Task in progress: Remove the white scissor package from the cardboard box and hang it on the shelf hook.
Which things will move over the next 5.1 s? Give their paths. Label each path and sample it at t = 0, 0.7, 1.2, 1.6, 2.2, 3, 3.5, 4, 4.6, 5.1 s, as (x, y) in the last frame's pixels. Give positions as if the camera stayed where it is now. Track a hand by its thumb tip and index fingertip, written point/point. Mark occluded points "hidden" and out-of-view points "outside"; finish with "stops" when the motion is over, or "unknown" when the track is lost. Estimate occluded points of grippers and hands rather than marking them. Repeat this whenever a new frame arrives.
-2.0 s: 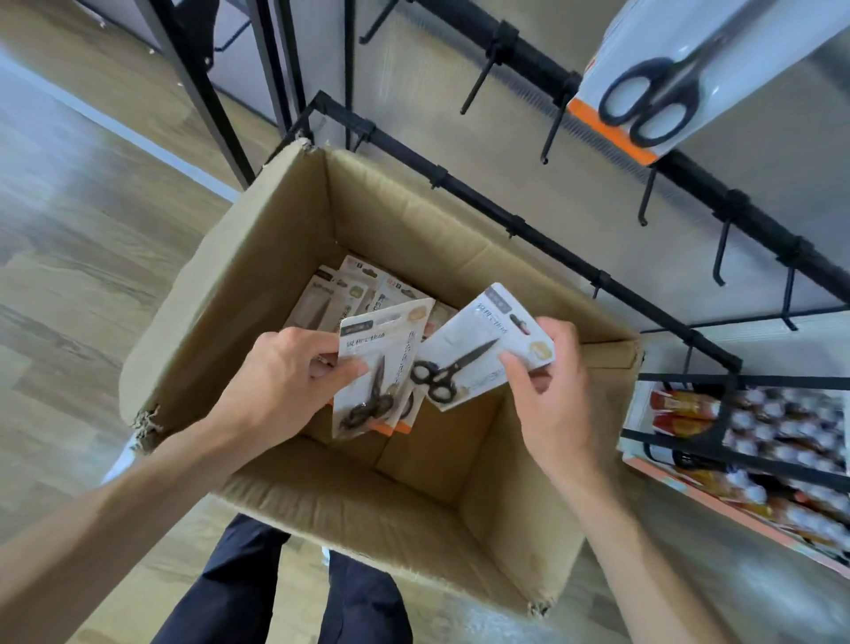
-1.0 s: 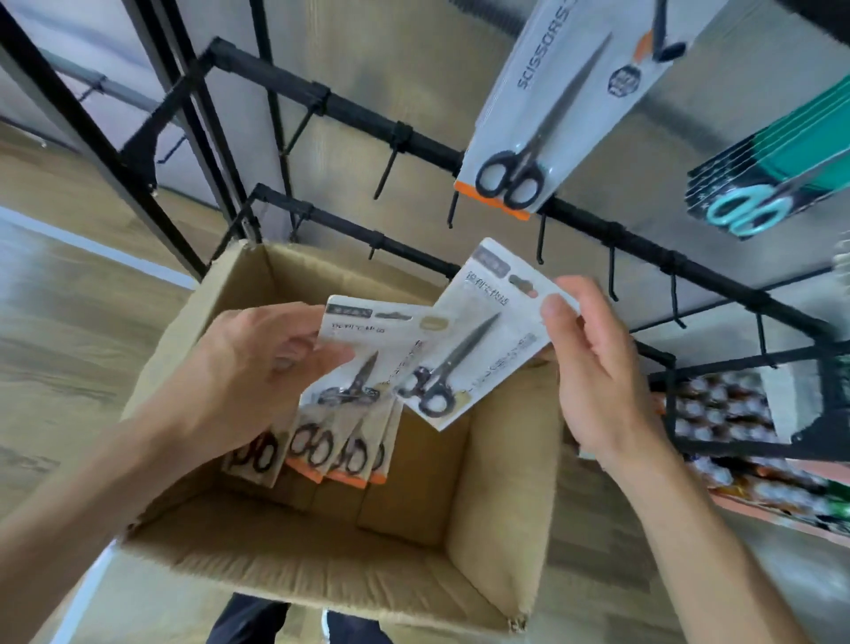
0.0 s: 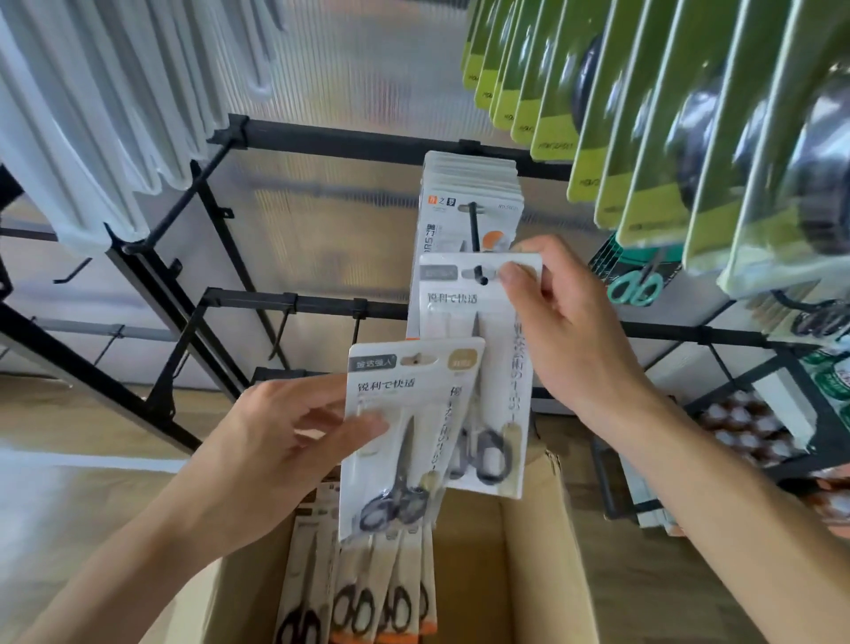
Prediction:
white scissor package with grey label: (481, 365) (464, 269) (464, 269) hidden hidden hidden hidden hidden hidden hidden
white scissor package with grey label: (405, 436) (415, 404) (478, 384) (459, 298) (464, 290) stops
white scissor package with grey label: (308, 578) (308, 578) (308, 578) (308, 578) (308, 578) (308, 578) (282, 571) (270, 592) (285, 577) (254, 579)
white and orange scissor package: (361, 584) (361, 584) (361, 584) (361, 584) (361, 584) (361, 584) (361, 584) (361, 584) (361, 584) (362, 557)
left hand: (383, 425)/(416, 412) (394, 387)/(426, 351) (422, 399)/(416, 291) (414, 393)/(435, 294) (410, 479)/(434, 393) (342, 598)/(324, 548) (339, 574)/(325, 540) (335, 581)/(318, 559) (317, 573)/(307, 565) (312, 572)/(309, 566)
right hand: (505, 265)/(495, 273) (516, 307)/(501, 294) (536, 276)/(530, 305) (500, 206)/(510, 235) (473, 419)/(494, 367) (425, 633)/(402, 583) (391, 541)/(408, 511) (387, 524)/(398, 514) (396, 529)/(399, 516) (378, 493)/(372, 490)

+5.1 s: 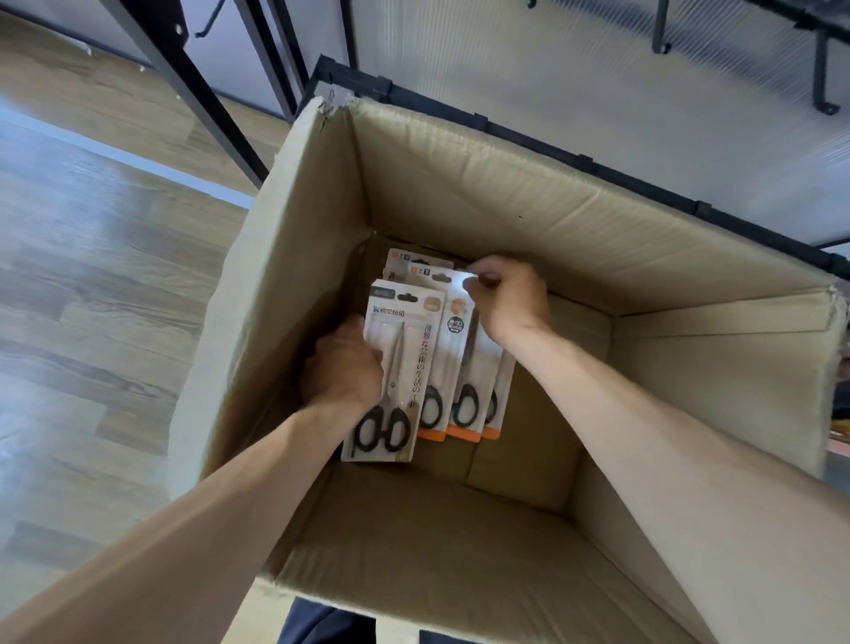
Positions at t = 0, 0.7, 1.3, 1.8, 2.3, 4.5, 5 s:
white scissor package with grey label: (393, 372) hidden hidden hidden hidden outside outside

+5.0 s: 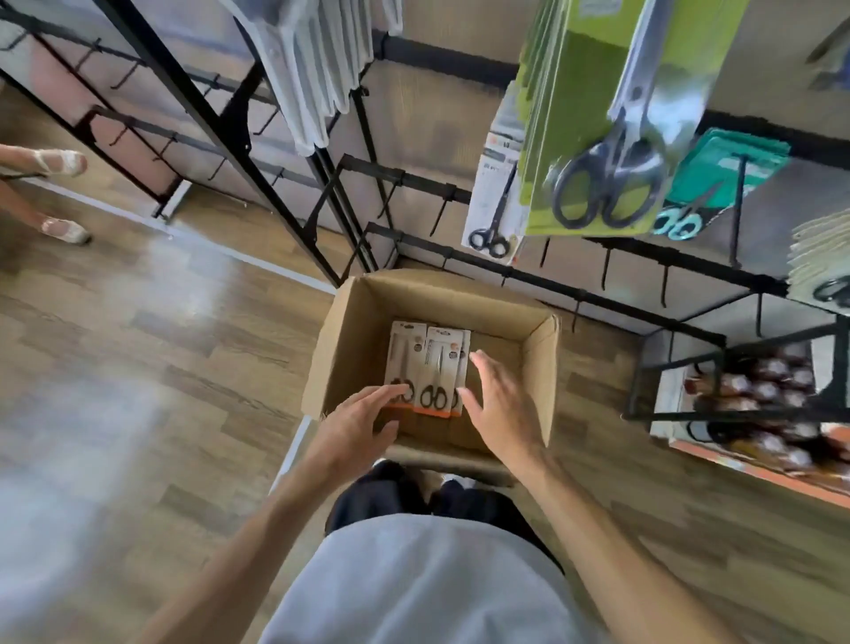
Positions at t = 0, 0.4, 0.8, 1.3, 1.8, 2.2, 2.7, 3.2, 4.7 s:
white and orange scissor package: (440, 372) (440, 372) (440, 372) (440, 372) (440, 373) (441, 387) (439, 376) (435, 308) (429, 164)
white and orange scissor package: (405, 361) (405, 361) (405, 361) (405, 361) (407, 367) (405, 374) (400, 382) (383, 340) (399, 336)
left hand: (397, 418)/(406, 380) (379, 411)/(388, 384) (401, 380)/(397, 364) (409, 374)/(388, 346) (404, 380)/(386, 354) (401, 387)/(384, 360) (397, 392)/(376, 375) (379, 358)/(352, 328) (385, 357)/(355, 318)
right hand: (460, 387)/(474, 350) (451, 409)/(459, 383) (446, 386)/(454, 371) (445, 362)/(460, 354) (443, 360)/(464, 353) (459, 378)/(464, 375) (463, 379)/(464, 380) (483, 311)/(487, 306) (412, 295)/(415, 301)

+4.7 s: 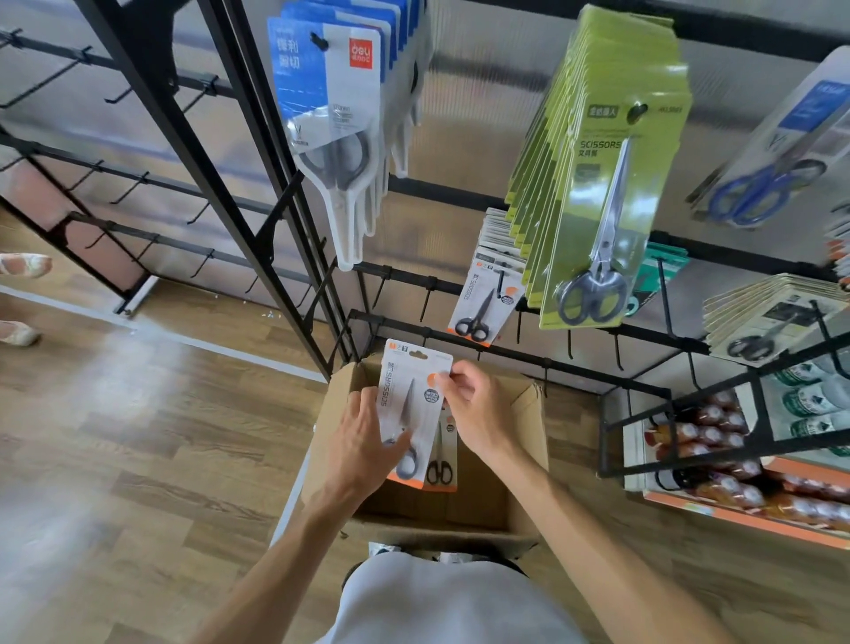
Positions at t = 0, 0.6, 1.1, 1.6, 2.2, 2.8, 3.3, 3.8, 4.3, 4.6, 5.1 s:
white and orange scissor package: (409, 412) (481, 360) (482, 344) (485, 311) (507, 298) (507, 298) (507, 298) (507, 298) (507, 298) (507, 298) hidden
white and orange scissor package: (442, 451) (442, 451) (442, 451) (442, 451) (442, 451) (442, 451) (439, 445) (438, 438) (466, 376) (485, 362) (497, 322)
left hand: (410, 432)/(382, 398) (409, 419)/(394, 370) (398, 439)/(385, 387) (391, 449)/(378, 398) (402, 479)/(394, 433) (409, 471)/(402, 438) (407, 478)/(398, 447) (411, 483)/(404, 447) (424, 402)/(426, 341) (428, 410)/(431, 347) (411, 427)/(416, 366)
right hand: (437, 375)/(438, 380) (508, 325)/(504, 335) (513, 309)/(520, 319) (522, 320)/(529, 330) (473, 423)/(484, 423) (441, 439)/(455, 437) (433, 445)/(450, 437) (449, 433)/(448, 435) (483, 372)/(484, 372) (501, 355)/(501, 354) (504, 333)/(515, 327)

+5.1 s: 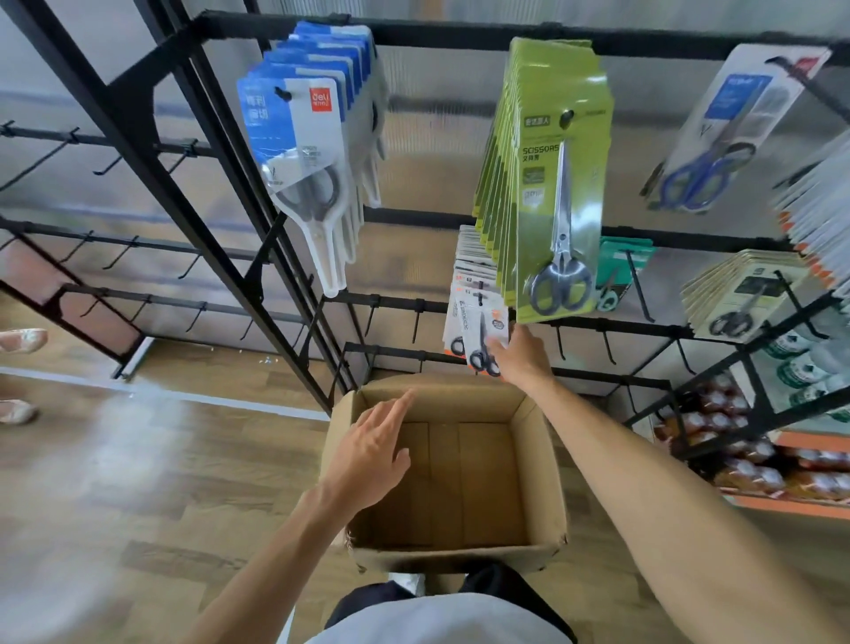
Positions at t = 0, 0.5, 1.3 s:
white and orange scissor package: (483, 329) (471, 326) (467, 322)
left hand: (412, 440)/(410, 379) (414, 453)/(418, 394) (405, 454)/(408, 394)
right hand: (491, 339)/(501, 333) (474, 356)/(491, 328) (462, 363)/(469, 315)

